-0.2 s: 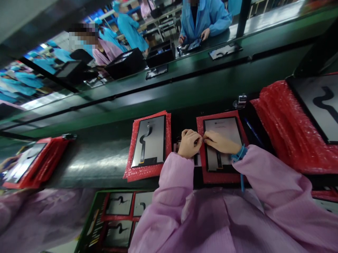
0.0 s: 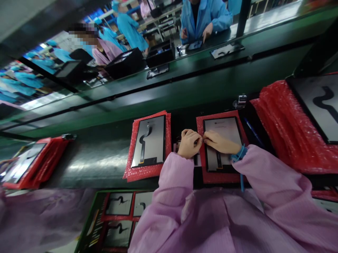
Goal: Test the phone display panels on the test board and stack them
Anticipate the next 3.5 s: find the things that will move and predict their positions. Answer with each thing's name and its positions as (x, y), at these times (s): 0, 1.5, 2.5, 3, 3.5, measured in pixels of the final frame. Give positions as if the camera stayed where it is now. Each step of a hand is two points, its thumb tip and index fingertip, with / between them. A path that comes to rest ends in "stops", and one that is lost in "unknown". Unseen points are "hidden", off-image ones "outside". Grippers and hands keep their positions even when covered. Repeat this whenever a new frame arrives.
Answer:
display panel on red bubble sleeve: (223, 145) (224, 145) (162, 142) hidden hidden
left hand: (200, 138)/(200, 142) (225, 167)/(219, 148) (154, 150)/(151, 154) unknown
right hand: (204, 140)/(207, 143) (234, 111)/(233, 113) (238, 109)/(237, 106) (235, 108)/(241, 94) (238, 107)/(246, 91)

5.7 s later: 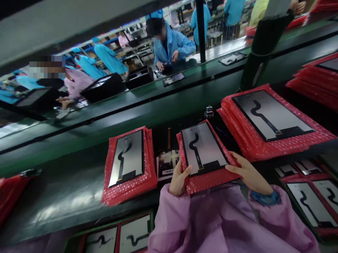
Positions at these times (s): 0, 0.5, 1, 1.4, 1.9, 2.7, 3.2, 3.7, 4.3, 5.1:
blue pen: (223, 135) (223, 135) (231, 137) (230, 175) (229, 160) (232, 160) (329, 114) (319, 115) (246, 169) (231, 179)
blue pen cap: hidden hidden hidden (218, 186) (197, 177) (199, 178) (198, 178) (198, 178) (215, 190) (212, 187)
left hand: (193, 164)/(191, 156) (203, 177)/(200, 166) (209, 188)/(203, 172) (223, 190)/(224, 191) (198, 178)/(198, 178) (201, 177)/(200, 177) (201, 177)/(200, 177) (201, 177)/(200, 177) (220, 191)/(224, 190) (212, 188)/(206, 170)
right hand: (224, 163)/(222, 152) (226, 151)/(226, 145) (230, 145)/(232, 144) (215, 183)/(218, 191) (216, 158)/(219, 160) (215, 158)/(218, 165) (293, 114)/(299, 121) (286, 118)/(292, 124) (234, 167)/(234, 176) (214, 181)/(202, 177)

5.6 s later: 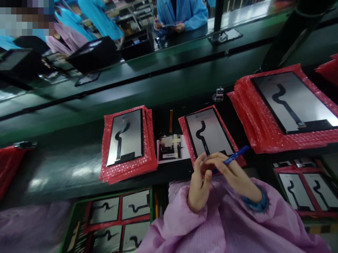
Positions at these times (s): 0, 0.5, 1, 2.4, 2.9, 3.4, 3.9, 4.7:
display panel with black ribbon cable: (210, 135) (210, 135) (209, 132) (206, 127) stops
red bubble sleeve: (211, 141) (211, 141) (210, 138) (208, 134) stops
blue pen: (231, 159) (240, 126) stops
orange test board flex cable: (171, 121) (171, 121) (171, 121) (170, 118) (168, 114) (182, 123) (183, 127) (183, 127)
left hand: (208, 169)/(204, 155) (207, 175)/(209, 164) (197, 165)/(205, 162) (174, 121)/(167, 113) (170, 112)/(175, 117) (182, 123)/(186, 125) (186, 128)/(186, 133) (185, 129)/(186, 134)
right hand: (217, 159)/(206, 164) (226, 157)/(228, 142) (225, 155)/(225, 146) (196, 131)/(197, 114) (194, 118)/(193, 104) (190, 126)/(193, 131) stops

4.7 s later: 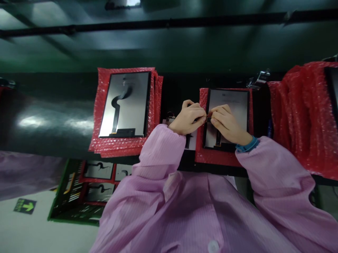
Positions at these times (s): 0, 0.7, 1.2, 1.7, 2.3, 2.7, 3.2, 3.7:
display panel with black ribbon cable: (227, 119) (227, 119) (227, 119) (227, 119) (227, 119) (228, 121) (230, 114) (192, 112)
left hand: (204, 117)/(203, 122) (208, 117)/(204, 121) (208, 116)/(204, 120) (189, 144)/(188, 134) (189, 145)/(190, 136) (205, 152)/(210, 140) (209, 140)/(208, 139) (192, 100)/(194, 92)
right hand: (211, 119)/(210, 124) (211, 120)/(209, 124) (210, 119)/(207, 123) (230, 106)/(220, 100) (245, 101)/(238, 96) (244, 137)/(243, 133) (265, 145)/(268, 129) (194, 138)/(198, 120)

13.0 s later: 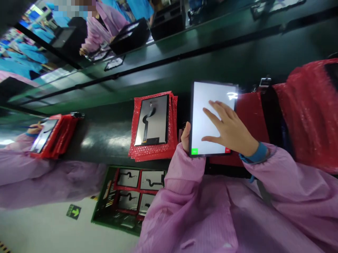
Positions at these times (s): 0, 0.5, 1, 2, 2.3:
display panel with black ribbon cable: (213, 119) (215, 123) (234, 126) (247, 128) hidden
left hand: (185, 121)/(209, 116) (198, 117)/(215, 117) (216, 125)/(231, 118) (209, 158)/(212, 145) (213, 160)/(217, 148)
right hand: (200, 141)/(200, 112) (239, 106)/(232, 95) (247, 111)/(228, 103) (262, 114)/(248, 107) unknown

